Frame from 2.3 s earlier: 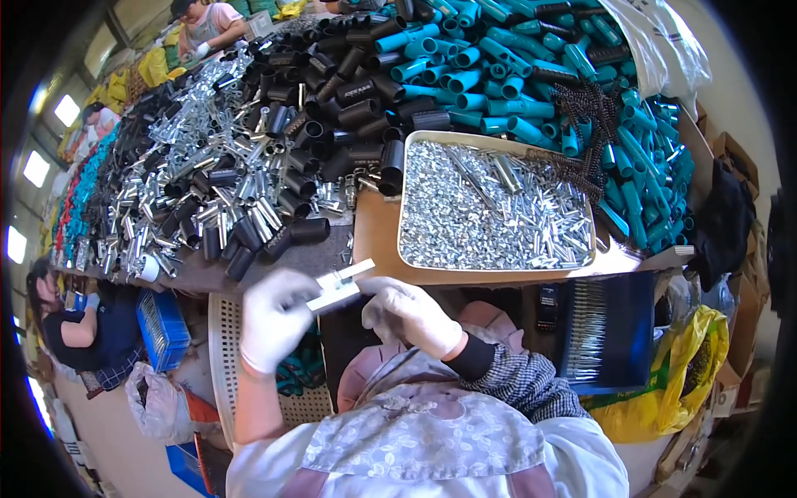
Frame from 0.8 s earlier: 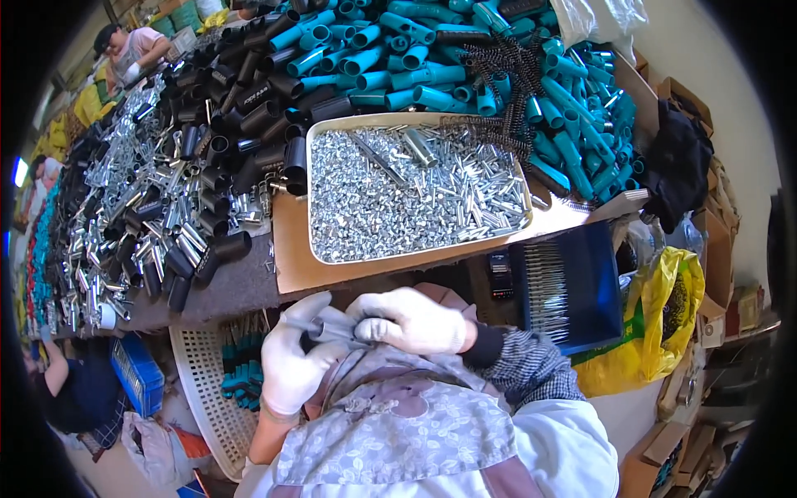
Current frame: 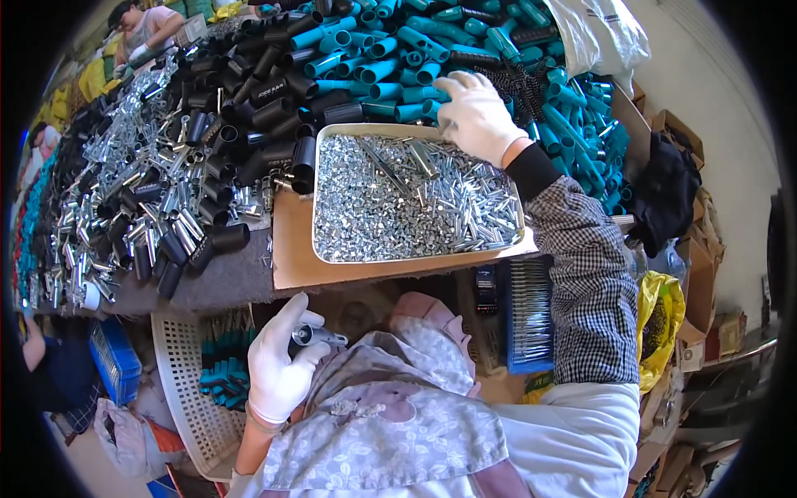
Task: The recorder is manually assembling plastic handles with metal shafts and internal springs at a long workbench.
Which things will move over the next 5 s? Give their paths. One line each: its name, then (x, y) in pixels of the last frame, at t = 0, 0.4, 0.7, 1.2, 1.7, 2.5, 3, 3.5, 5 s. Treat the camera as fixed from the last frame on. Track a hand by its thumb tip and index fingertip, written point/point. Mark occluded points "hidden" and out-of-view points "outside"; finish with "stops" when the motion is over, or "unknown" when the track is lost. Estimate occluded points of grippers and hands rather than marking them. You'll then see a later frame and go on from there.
slotted silver metal tube: (318, 336) (305, 327) (289, 305) (331, 316) (370, 348) (355, 348) (373, 354) (356, 361) (309, 349)
short wide coil spring: hidden hidden (378, 272) (374, 309) (374, 320) (373, 334) (395, 341) (377, 347) (333, 322)
left hand: (323, 349)/(303, 298) (297, 331)/(272, 283) (249, 307)/(234, 271) (314, 329)/(297, 297) (371, 362)/(374, 337) (360, 354)/(354, 334) (376, 364)/(375, 341) (359, 370)/(356, 347) (318, 360)/(307, 331)
right hand: (445, 125)/(444, 120) (420, 101)/(420, 98) (408, 271)/(405, 248) (393, 314)/(379, 299) (394, 351)/(388, 334) (522, 303)/(523, 305) (521, 350)/(521, 349) (526, 351)/(523, 348) (405, 320)/(401, 313)

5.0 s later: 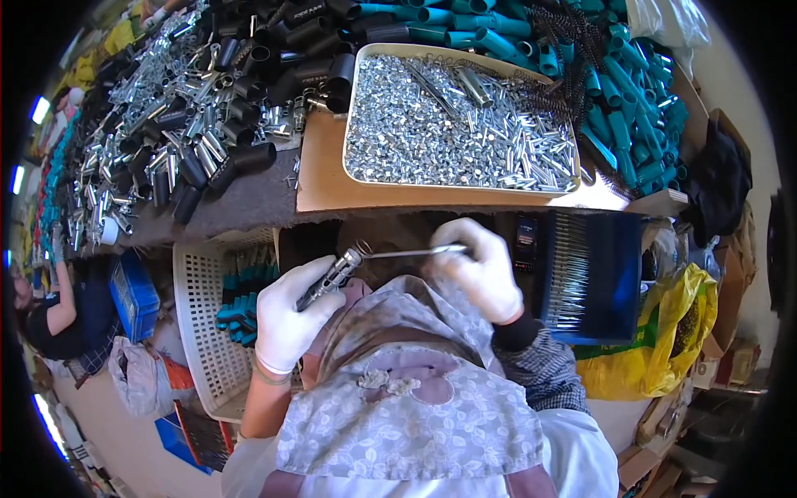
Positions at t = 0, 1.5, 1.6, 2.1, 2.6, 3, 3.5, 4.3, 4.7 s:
slotted silver metal tube: (326, 281) (363, 301) (353, 305) (350, 292) (356, 291) (342, 284) (355, 274) (359, 308) hidden
short wide coil spring: (356, 253) (398, 287) (386, 292) (386, 274) (380, 267) (376, 262) (392, 253) hidden hidden
thin steel rod: (411, 253) (421, 278) (410, 282) (401, 267) hidden hidden hidden hidden hidden
teal plastic sleeve: hidden hidden hidden hidden hidden hidden hidden (413, 293) (402, 310)
left hand: (334, 295)/(327, 261) (364, 314)/(361, 286) (365, 319)/(362, 292) (362, 305)/(355, 278) (365, 301)/(361, 277) (354, 294)/(349, 271) (365, 284)/(359, 259) (383, 320)/(379, 280) (390, 346)/(387, 296)
right hand: (439, 259)/(435, 251) (418, 291)/(413, 278) (397, 300)/(402, 276) (420, 285)/(410, 259) (413, 302)/(398, 271) (519, 36)/(513, 29) outside (432, 305)/(414, 272) (416, 316)/(398, 283)

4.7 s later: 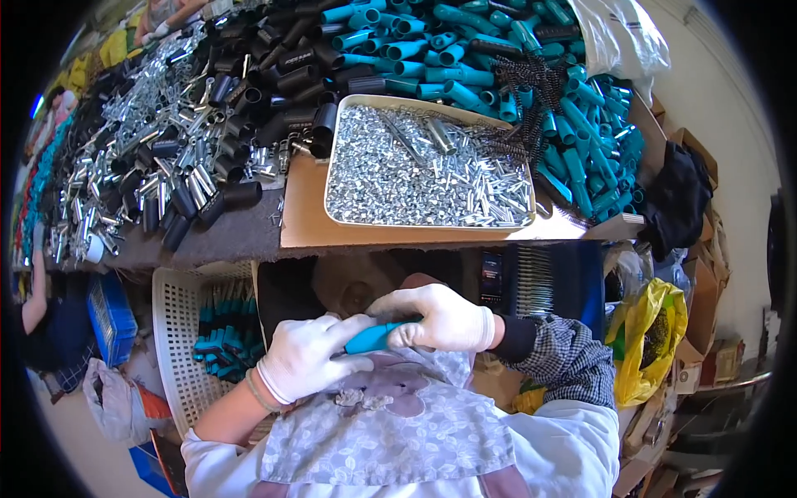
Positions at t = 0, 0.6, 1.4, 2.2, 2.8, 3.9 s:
teal plastic sleeve: (376, 336) (388, 313) (363, 308) (353, 330) (374, 316) (355, 307)
left hand: (367, 369)/(362, 324) (385, 340)/(383, 301) (360, 331)/(354, 297) (362, 344)/(356, 313) (354, 335)/(358, 303) (348, 331)/(345, 292)
right hand: (389, 341)/(371, 313) (427, 178)/(427, 172) (405, 215)/(404, 211) (375, 325)/(379, 308) (398, 172)/(403, 168) (397, 219)/(395, 217)

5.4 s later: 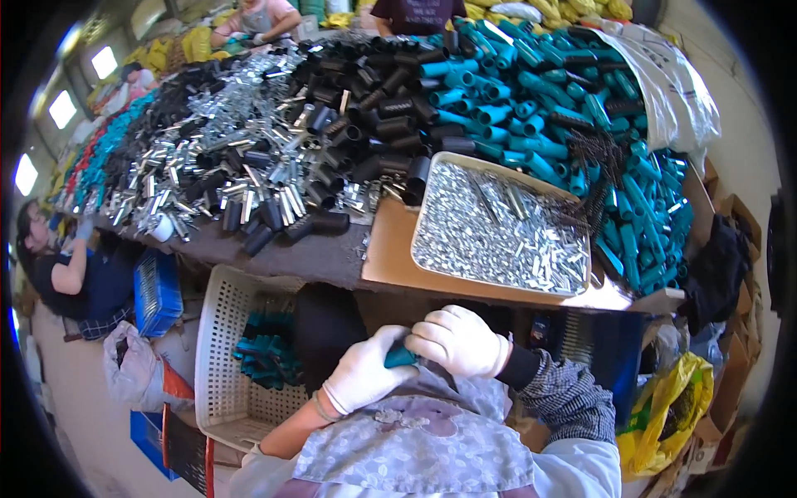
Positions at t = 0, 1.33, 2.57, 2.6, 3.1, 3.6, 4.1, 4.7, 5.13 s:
slotted silver metal tube: hidden hidden (348, 362) (343, 362) (303, 356) (312, 346) (324, 328) (352, 374) (373, 378)
teal plastic sleeve: (400, 356) (414, 296) (360, 295) (354, 295) (283, 290) (302, 285) (321, 272) (388, 325) (398, 345)
black grip sleeve: hidden hidden hidden hidden hidden (346, 165) (403, 289) (430, 280) (421, 309)
left hand: (416, 367)/(406, 331) (403, 328)/(403, 300) (352, 319)/(366, 297) (340, 318)/(361, 297) (267, 305)/(293, 294) (285, 295)/(306, 288) (307, 280)/(323, 272) (375, 335)/(390, 323) (415, 330)/(423, 305)
right hand: (426, 353)/(412, 340) (477, 239)/(478, 236) (349, 308)/(368, 275) (341, 309)/(360, 274) (299, 234)/(297, 222) (347, 183)/(357, 153) (407, 301)/(406, 279) (449, 282)/(439, 250) (432, 324)/(430, 284)

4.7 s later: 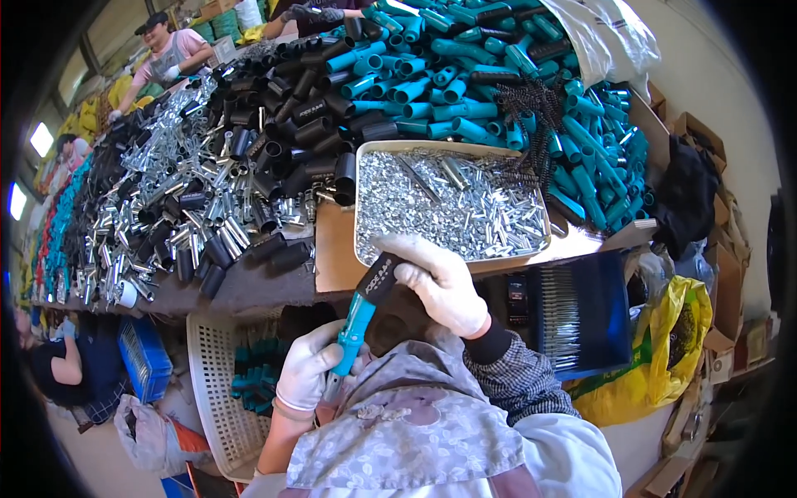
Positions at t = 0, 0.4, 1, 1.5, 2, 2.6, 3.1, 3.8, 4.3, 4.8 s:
slotted silver metal tube: (333, 388) (350, 389) hidden hidden hidden hidden hidden hidden hidden hidden
teal plastic sleeve: (354, 331) (366, 350) (374, 344) (349, 332) (346, 330) (337, 333) (350, 347) (338, 360) (335, 359) (342, 360)
black grip sleeve: (380, 278) (377, 309) (396, 328) (365, 311) (366, 312) (354, 314) (374, 327) (364, 342) (363, 342) (371, 347)
long dark coil spring: hidden hidden hidden hidden hidden (375, 281) (401, 298) (398, 314) (395, 325) hidden
teal and black pistol-grip handle: hidden hidden hidden hidden hidden (460, 49) (466, 251) (472, 257) (456, 270) (435, 286)
left hand: (341, 345)/(358, 327) (373, 335)/(384, 301) (406, 352)/(393, 307) (377, 334)/(362, 300) (380, 336)/(360, 293) (370, 335)/(354, 303) (385, 355)/(372, 308) (371, 372)/(363, 322) (368, 373)/(357, 324) (370, 375)/(368, 330)
right hand: (400, 274)/(381, 245) (391, 323)/(378, 283) (436, 155)/(444, 154) (442, 186)/(441, 180) (399, 284)/(390, 273) (465, 61)/(477, 49) (503, 205)/(457, 203) (517, 206)/(466, 201) (499, 210)/(449, 203) (486, 241)/(425, 218)

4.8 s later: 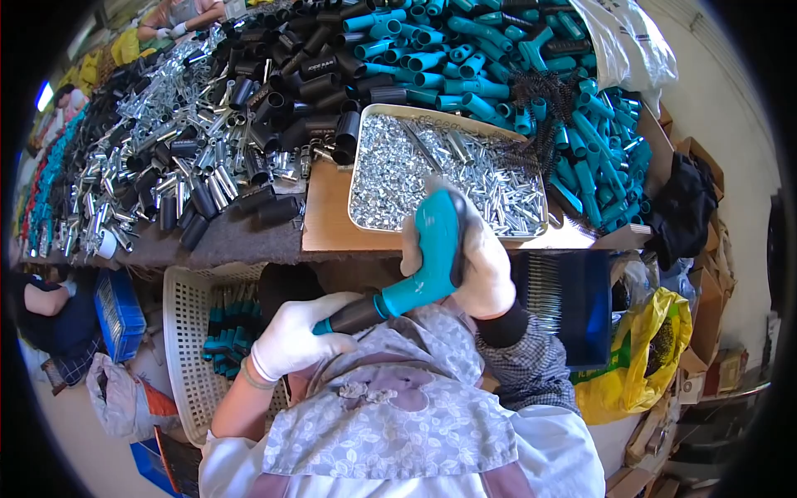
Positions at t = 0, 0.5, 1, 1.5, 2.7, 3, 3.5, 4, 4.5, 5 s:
slotted silver metal tube: hidden hidden hidden hidden hidden hidden hidden hidden (380, 168) (399, 243)
teal plastic sleeve: (324, 327) (314, 332) (326, 334) hidden hidden hidden hidden hidden (380, 219) (403, 289)
black grip sleeve: (355, 316) (345, 322) (360, 332) (354, 303) (303, 306) (300, 317) (298, 324) (354, 349) (379, 270) (406, 325)
teal and black pistol-grip handle: (433, 255) (403, 314) (413, 321) (403, 305) (384, 278) (351, 286) (346, 299) (413, 336) (370, 329) (396, 348)
left hand: (352, 345)/(354, 298) (340, 347)/(344, 304) (346, 356)/(361, 322) (312, 312)/(315, 291) (317, 336)/(314, 317) (319, 339)/(308, 323) (323, 336)/(315, 323) (337, 346)/(334, 338) (338, 191)/(349, 153) (300, 176)/(295, 172)
right hand: (493, 214)/(429, 185) (401, 323)/(373, 297) (412, 332)/(386, 319) (401, 324)/(378, 290) (451, 297)/(427, 261) (409, 312)/(381, 285) (416, 315)/(374, 288) (397, 295)/(384, 293) (384, 282)/(353, 254) (409, 288)/(372, 258)

